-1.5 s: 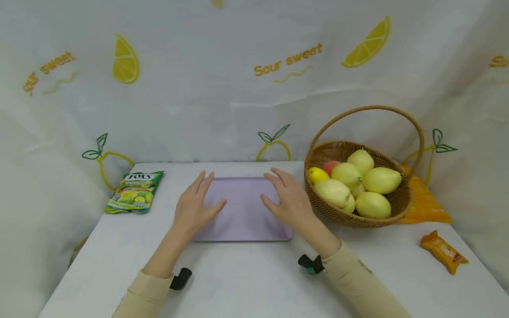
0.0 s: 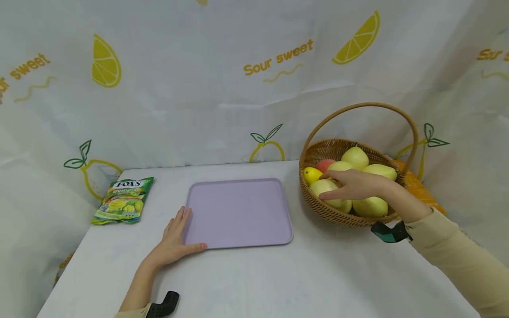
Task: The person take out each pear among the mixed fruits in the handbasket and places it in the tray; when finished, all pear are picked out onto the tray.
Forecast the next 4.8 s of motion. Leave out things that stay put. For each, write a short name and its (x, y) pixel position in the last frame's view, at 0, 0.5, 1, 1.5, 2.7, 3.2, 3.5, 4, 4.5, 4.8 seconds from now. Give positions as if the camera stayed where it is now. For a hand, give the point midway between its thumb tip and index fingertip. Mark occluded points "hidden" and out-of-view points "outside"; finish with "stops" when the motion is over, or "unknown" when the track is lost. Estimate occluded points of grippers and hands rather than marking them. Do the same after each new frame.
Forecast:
pale yellow pear: (326, 192) (329, 187) (328, 180) (315, 173) (250, 187) (235, 195) (222, 192) (208, 189) (205, 187) (203, 188)
right hand: (326, 189) (332, 186) (335, 179) (321, 168) (254, 184) (239, 192) (227, 189) (213, 186) (210, 184) (209, 185)

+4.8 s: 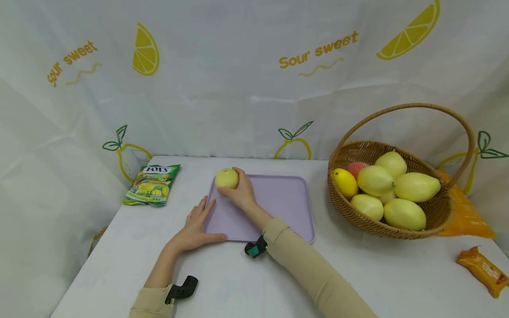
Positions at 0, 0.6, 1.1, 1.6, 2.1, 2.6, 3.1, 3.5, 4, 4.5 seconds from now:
right hand: (232, 178) (237, 181) (250, 190) (262, 204) (281, 219) (325, 203) (361, 181) (372, 171) (374, 171) (373, 179)

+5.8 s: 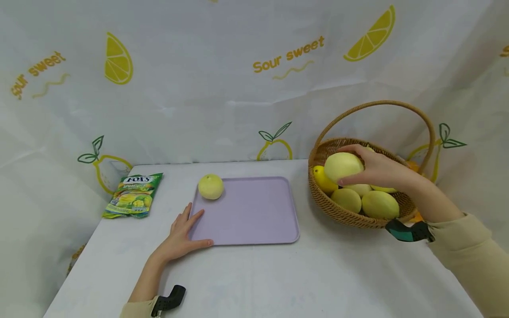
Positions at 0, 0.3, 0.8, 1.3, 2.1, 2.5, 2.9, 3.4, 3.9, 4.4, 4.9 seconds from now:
pale yellow pear: (344, 169) (332, 172) (302, 179) (280, 186) (262, 191) (255, 190) (250, 187) (245, 186) stops
right hand: (345, 166) (333, 169) (303, 177) (282, 184) (265, 189) (261, 188) (255, 183) (251, 182) (247, 182) (248, 180) (259, 183)

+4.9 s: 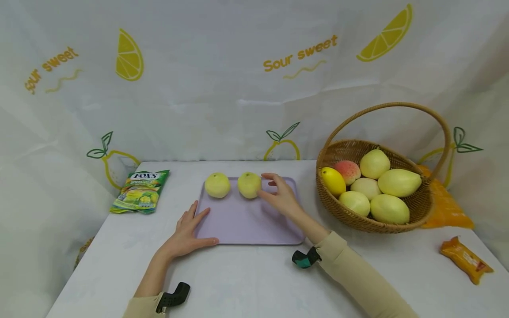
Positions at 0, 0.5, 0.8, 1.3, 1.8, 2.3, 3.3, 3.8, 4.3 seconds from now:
pale yellow pear: (399, 183) (399, 183) (399, 183) (399, 183) (399, 183) (399, 183) (396, 182) (385, 182) (366, 183)
right hand: (266, 183) (279, 188) (296, 186) (337, 178) (373, 169) (392, 175) (397, 182) (385, 181) (369, 183)

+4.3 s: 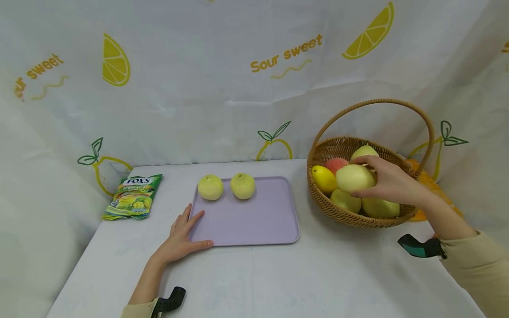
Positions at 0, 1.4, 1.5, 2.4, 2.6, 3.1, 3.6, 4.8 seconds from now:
pale yellow pear: (355, 179) (303, 177) (300, 178) (276, 191) (275, 191) (275, 188) stops
right hand: (358, 179) (306, 175) (302, 176) (280, 189) (279, 189) (279, 186) (277, 183) (282, 193)

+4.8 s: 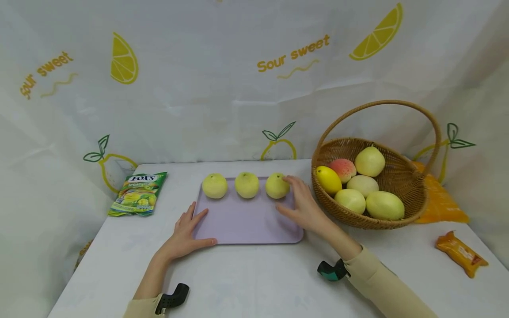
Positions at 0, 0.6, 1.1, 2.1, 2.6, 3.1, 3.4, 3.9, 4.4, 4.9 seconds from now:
pale yellow pear: (385, 206) (385, 206) (385, 206) (385, 206) (385, 206) (386, 205) (385, 197) (371, 190) (351, 182) (321, 189)
right hand: (286, 193) (298, 199) (329, 193) (378, 192) (383, 201) (385, 201) (383, 193) (372, 183) (353, 177) (321, 181)

